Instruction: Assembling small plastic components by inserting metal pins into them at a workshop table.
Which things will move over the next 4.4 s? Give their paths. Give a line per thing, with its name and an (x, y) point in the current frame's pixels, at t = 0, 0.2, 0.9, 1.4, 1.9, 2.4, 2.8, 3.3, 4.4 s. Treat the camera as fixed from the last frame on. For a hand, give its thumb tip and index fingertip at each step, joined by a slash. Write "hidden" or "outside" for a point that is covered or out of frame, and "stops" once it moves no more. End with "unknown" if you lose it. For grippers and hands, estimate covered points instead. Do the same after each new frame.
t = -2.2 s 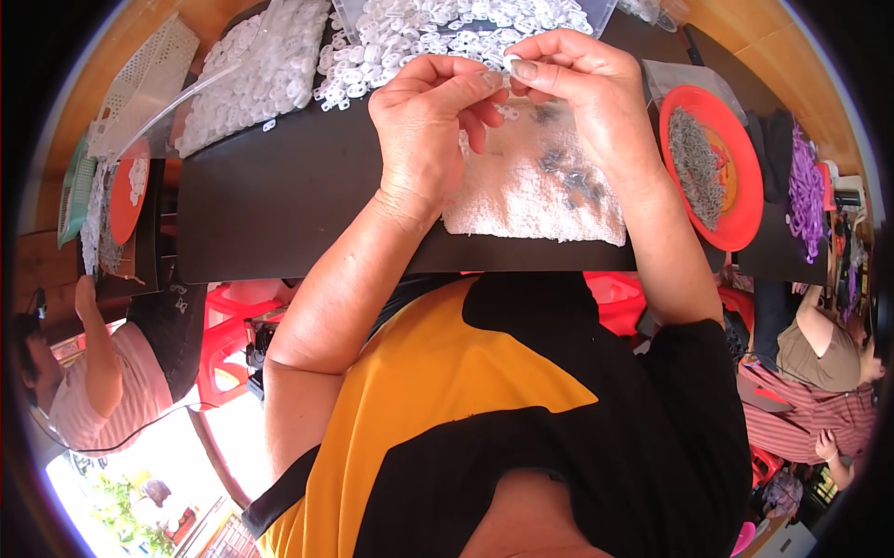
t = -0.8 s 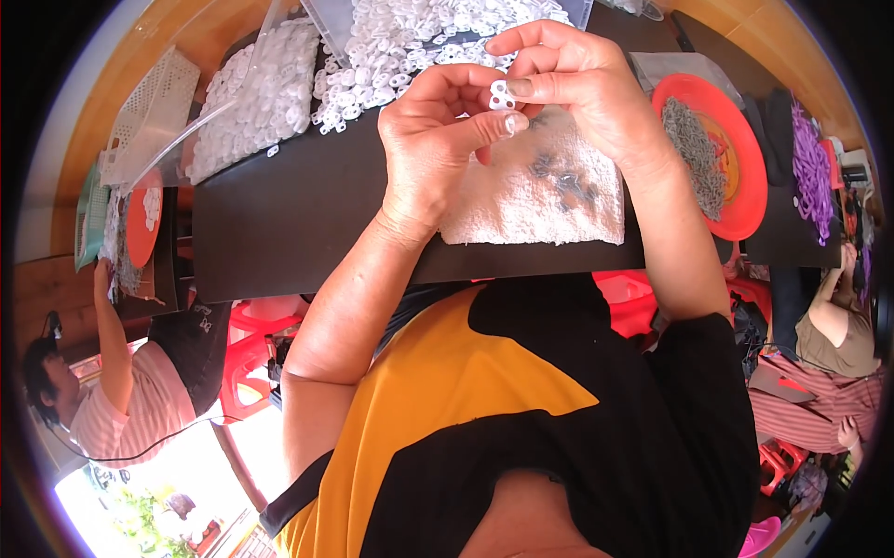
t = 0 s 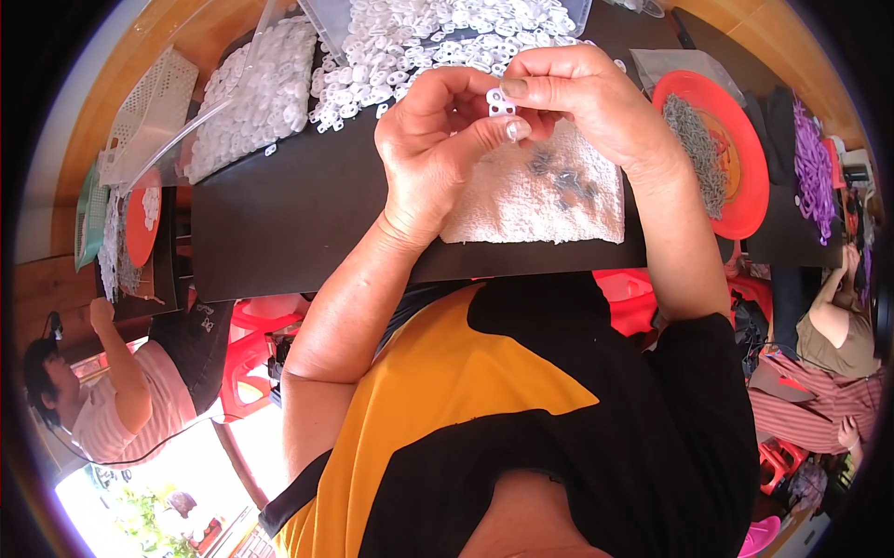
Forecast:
white oval plastic shell: (500, 102) (496, 109) (471, 91) hidden hidden hidden hidden hidden hidden
small white plastic insert: hidden hidden hidden hidden hidden hidden (472, 96) (498, 63) (495, 64)
left hand: (517, 124)/(495, 84) (517, 127)/(492, 94) (485, 100)/(464, 88) (204, 42)/(188, 32) (489, 138)/(484, 129) (469, 154)/(465, 148) (458, 90)/(470, 106) (458, 102)/(452, 98) (466, 71)/(471, 72)
right hand: (506, 84)/(514, 112) (501, 93)/(513, 124) (492, 83)/(491, 110) (532, 92)/(526, 89) (544, 107)/(540, 98) (527, 102)/(517, 101) (486, 98)/(477, 92) (509, 66)/(513, 72) (504, 66)/(502, 68)

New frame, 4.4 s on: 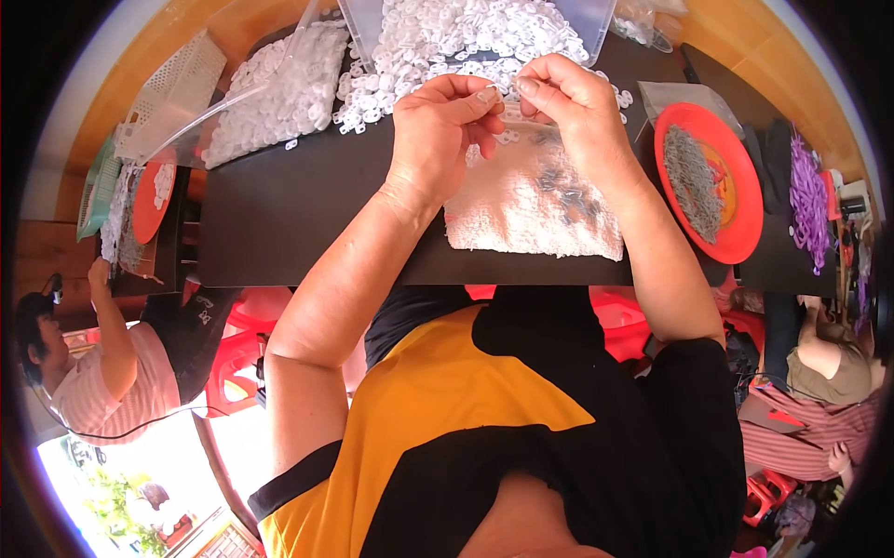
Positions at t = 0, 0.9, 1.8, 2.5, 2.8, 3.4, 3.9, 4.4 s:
small white plastic insert: (514, 85) (499, 98) (506, 104) (505, 103) (502, 108) (468, 76) (414, 84) hidden
left hand: (487, 89)/(491, 91) (488, 97)/(489, 94) (493, 105)/(494, 98) (492, 105)/(494, 103) (495, 110)/(497, 112) (524, 133)/(527, 132) (534, 148)/(538, 143) (495, 99)/(495, 99)
right hand: (522, 87)/(520, 90) (515, 102)/(515, 102) (520, 102)/(517, 96) (521, 100)/(517, 93) (518, 106)/(513, 104) (476, 75)/(476, 75) (427, 83)/(416, 77) (531, 76)/(516, 68)

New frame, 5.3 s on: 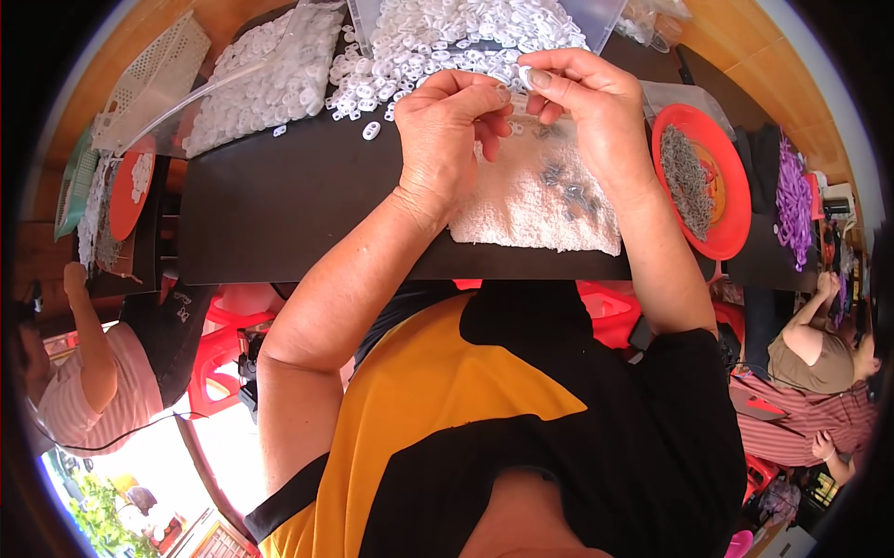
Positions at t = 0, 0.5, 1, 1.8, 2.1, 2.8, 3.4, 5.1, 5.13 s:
white oval plastic shell: (525, 77) (511, 82) (534, 109) (536, 122) (535, 123) (523, 126) (520, 124) (521, 91) (508, 86)
left hand: (497, 90)/(496, 91) (502, 92)/(500, 92) (547, 129)/(535, 91) (553, 145)/(538, 112) (546, 141)/(531, 110) (542, 142)/(523, 117) (537, 140)/(518, 114) (527, 113)/(507, 92) (525, 103)/(498, 83)
right hand: (537, 77)/(522, 65) (530, 83)/(514, 72) (550, 91)/(533, 70) (543, 107)/(556, 135) (548, 110)/(548, 134) (538, 115)/(534, 132) (534, 113)/(531, 132) (535, 92)/(529, 110) (539, 87)/(531, 104)

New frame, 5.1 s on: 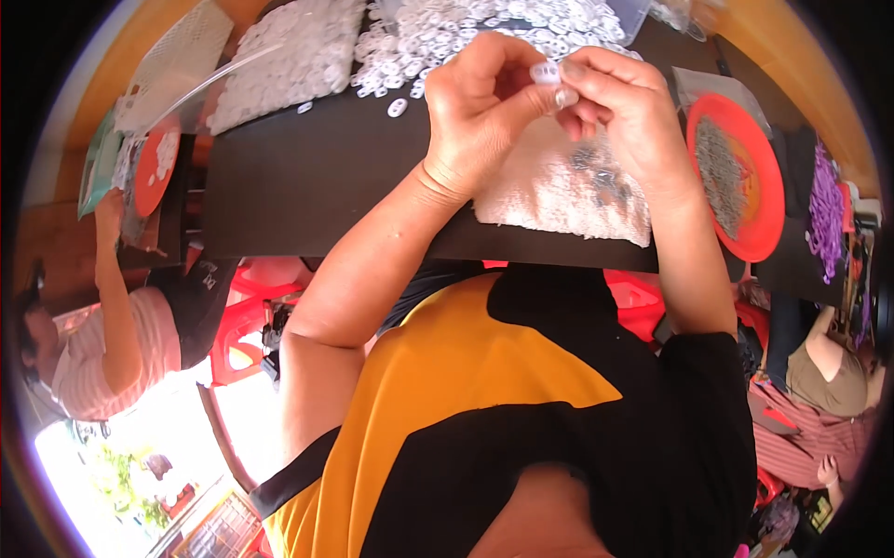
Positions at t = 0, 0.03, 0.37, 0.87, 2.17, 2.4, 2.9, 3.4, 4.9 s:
white oval plastic shell: (545, 73) (531, 67) outside hidden hidden hidden hidden hidden hidden
left hand: (551, 95)/(529, 73) (548, 85)/(520, 64) outside (529, 121)/(522, 104) (528, 87)/(532, 105) (516, 79)/(526, 98) (527, 119)/(518, 107) (550, 98)/(535, 59) (516, 77)/(520, 79)
right hand: (559, 73)/(554, 92) (564, 69)/(556, 86) (602, 42)/(605, 57) (584, 55)/(588, 64) (555, 95)/(557, 93) (551, 90)/(556, 91) (550, 90)/(552, 87) (557, 78)/(554, 73) (556, 84)/(553, 75)

